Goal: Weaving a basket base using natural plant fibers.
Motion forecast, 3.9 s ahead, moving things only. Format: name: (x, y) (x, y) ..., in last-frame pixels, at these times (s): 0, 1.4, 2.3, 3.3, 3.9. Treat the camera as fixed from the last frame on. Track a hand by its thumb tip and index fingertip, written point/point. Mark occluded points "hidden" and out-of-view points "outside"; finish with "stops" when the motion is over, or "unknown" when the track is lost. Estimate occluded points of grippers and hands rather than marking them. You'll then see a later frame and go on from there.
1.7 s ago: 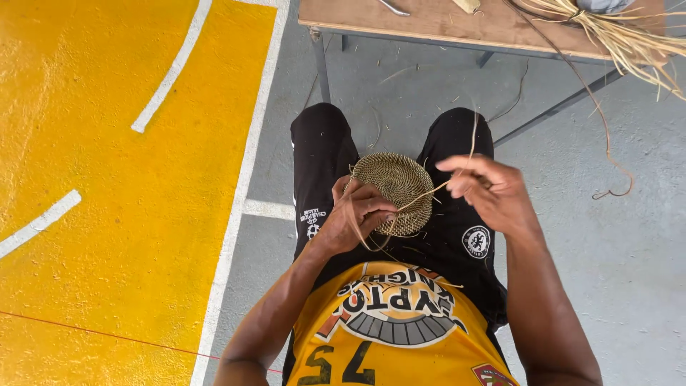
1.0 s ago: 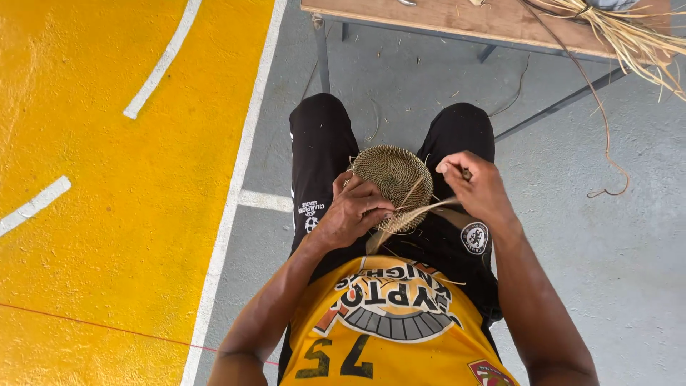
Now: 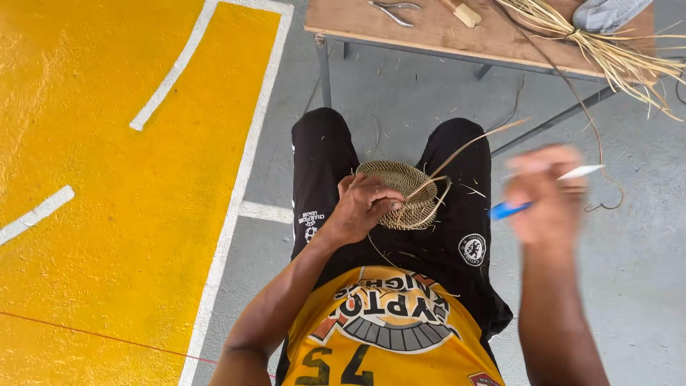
long thin fiber strand: (472, 143) (477, 160) (471, 216) (402, 238) (433, 208)
blue-handled knife: (539, 194) hidden hidden hidden (479, 203)
left hand: (399, 205)/(403, 203) (403, 206)/(405, 204) (398, 216)/(401, 213) (394, 215)/(396, 213) (396, 226)/(398, 220)
right hand: (541, 167)/(549, 175) (414, 212)/(419, 207) (421, 193)/(427, 193) (420, 187)/(434, 195) (457, 208)/(449, 189)

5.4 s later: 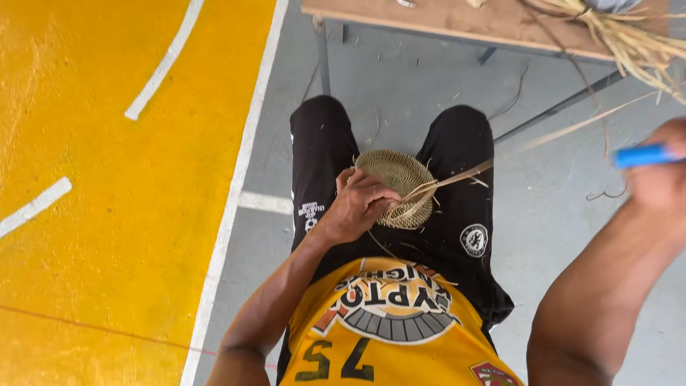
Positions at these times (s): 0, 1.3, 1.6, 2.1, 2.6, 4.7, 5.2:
long thin fiber strand: (498, 159) (489, 169) (487, 181) (426, 157) (466, 172) (480, 128) (487, 128)
blue-handled knife: (659, 154) hidden hidden hidden hidden (536, 201) (458, 218)
right hand: outside/(682, 168) (410, 211)/(413, 205) (430, 195)/(427, 191) (434, 181)/(429, 173) (495, 144)/(489, 161) (552, 174)/(549, 178) (428, 206)/(431, 198)

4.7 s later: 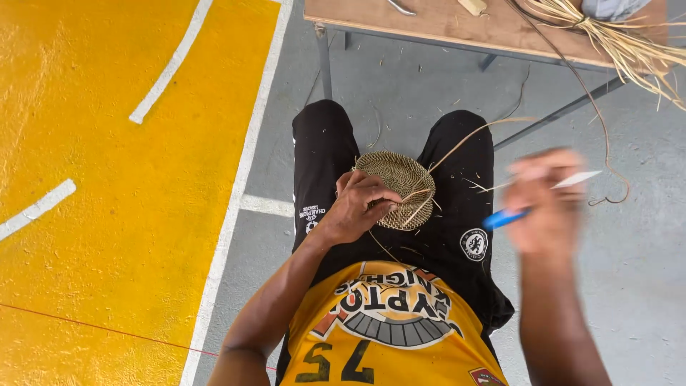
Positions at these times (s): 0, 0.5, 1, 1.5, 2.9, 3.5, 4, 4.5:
long thin fiber strand: (480, 129) (487, 128) (486, 160) (445, 222) hidden (385, 122) (492, 123) (500, 100)
blue-handled knife: (536, 200) (459, 217) hidden hidden hidden (445, 248) (458, 222) (454, 224)
right hand: (552, 174)/(549, 177) (429, 206)/(432, 198) (412, 213)/(413, 207) (419, 194)/(418, 189) unknown

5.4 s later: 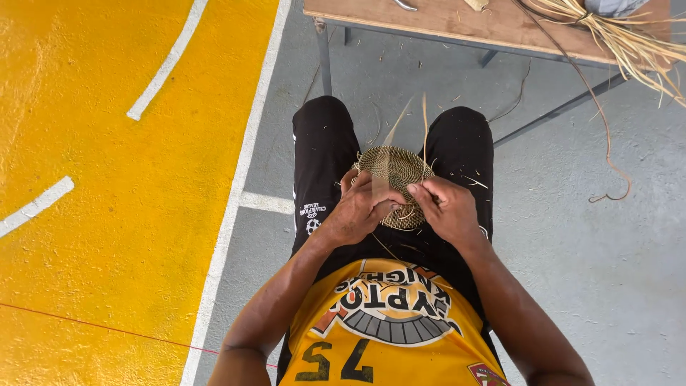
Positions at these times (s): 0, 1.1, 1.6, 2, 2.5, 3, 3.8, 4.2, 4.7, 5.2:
long thin fiber strand: (426, 123) (380, 138) (416, 103) (484, 174) (485, 150) (495, 156) (491, 171) (480, 162) (446, 176) (401, 141)
blue-handled knife: hidden hidden hidden (588, 157) (458, 237) (465, 225) (446, 231) hidden hidden hidden
left hand: (397, 206)/(403, 204) (393, 216)/(400, 208) (391, 216)/(399, 210) (391, 219)/(398, 212) (397, 205)/(407, 200) (397, 204)/(405, 199) (398, 206)/(405, 201) (393, 207)/(400, 203) (390, 213)/(397, 208) (389, 215)/(398, 209)
right hand: (413, 187)/(420, 191) (414, 213)/(411, 205) (418, 195)/(415, 187) (615, 100)/(608, 112) (450, 205)/(451, 192) (435, 209)/(438, 203) (421, 212)/(426, 207) (415, 212)/(416, 208) (467, 163)/(461, 171) (418, 188)/(422, 186)

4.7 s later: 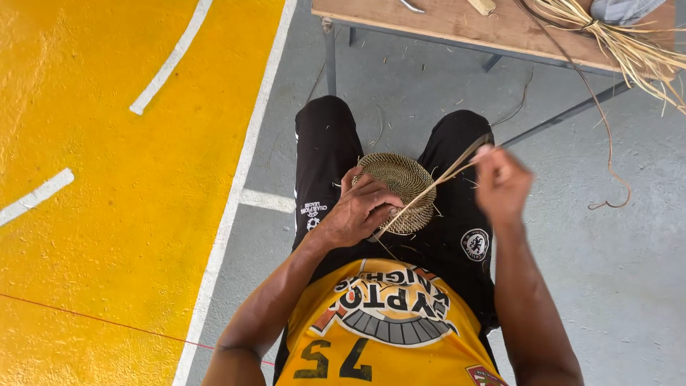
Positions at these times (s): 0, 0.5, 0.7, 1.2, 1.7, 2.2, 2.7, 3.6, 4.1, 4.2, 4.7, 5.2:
long thin fiber strand: (450, 175) (405, 140) (424, 121) (443, 138) (451, 166) (525, 179) (343, 129) (420, 133) (418, 185) (394, 170) (488, 245) (603, 254)
blue-handled knife: hidden hidden hidden hidden (477, 190) (665, 161) (581, 145) (466, 124) (469, 240) hidden hidden hidden
left hand: (394, 212)/(401, 206) (393, 214)/(402, 207) (393, 213)/(402, 208) (395, 216)/(403, 212) (396, 215)/(405, 212) (397, 211)/(406, 208) (397, 206)/(405, 203) (394, 205)/(400, 199) (393, 190)/(403, 185) (398, 191)/(401, 195) (396, 184)/(394, 202) (391, 179)/(390, 199)
right hand: (470, 163)/(465, 170) (422, 187)/(425, 184) (431, 202)/(431, 203) (463, 175)/(460, 173) (470, 148)/(465, 152) (605, 142)/(587, 148) (478, 200)/(470, 190) (446, 71)/(429, 64) (432, 199)/(428, 209) (414, 208)/(410, 217) (586, 293)/(566, 282) unknown

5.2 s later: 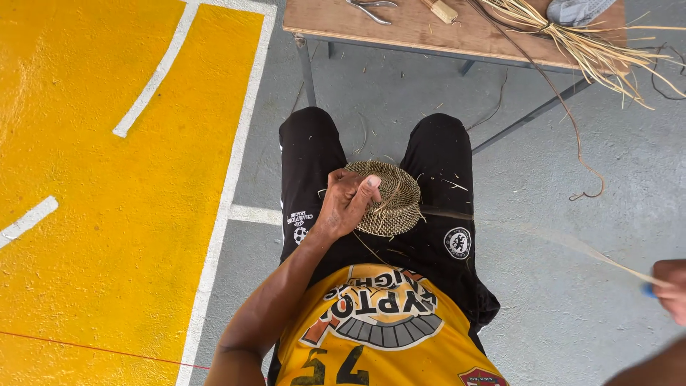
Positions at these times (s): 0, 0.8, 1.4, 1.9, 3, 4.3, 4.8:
long thin fiber strand: (579, 247) (414, 66) (436, 78) (424, 96) (375, 110) (466, 153) (452, 154)
blue-handled knife: hidden (440, 236) (450, 230) hidden hidden (535, 152) (442, 238)
left hand: (374, 182)/(374, 202) (385, 216)/(388, 212) (389, 209)/(393, 203) (391, 211)/(394, 204) (385, 224)/(381, 216) (377, 222)/(379, 219) (384, 209)/(385, 207)

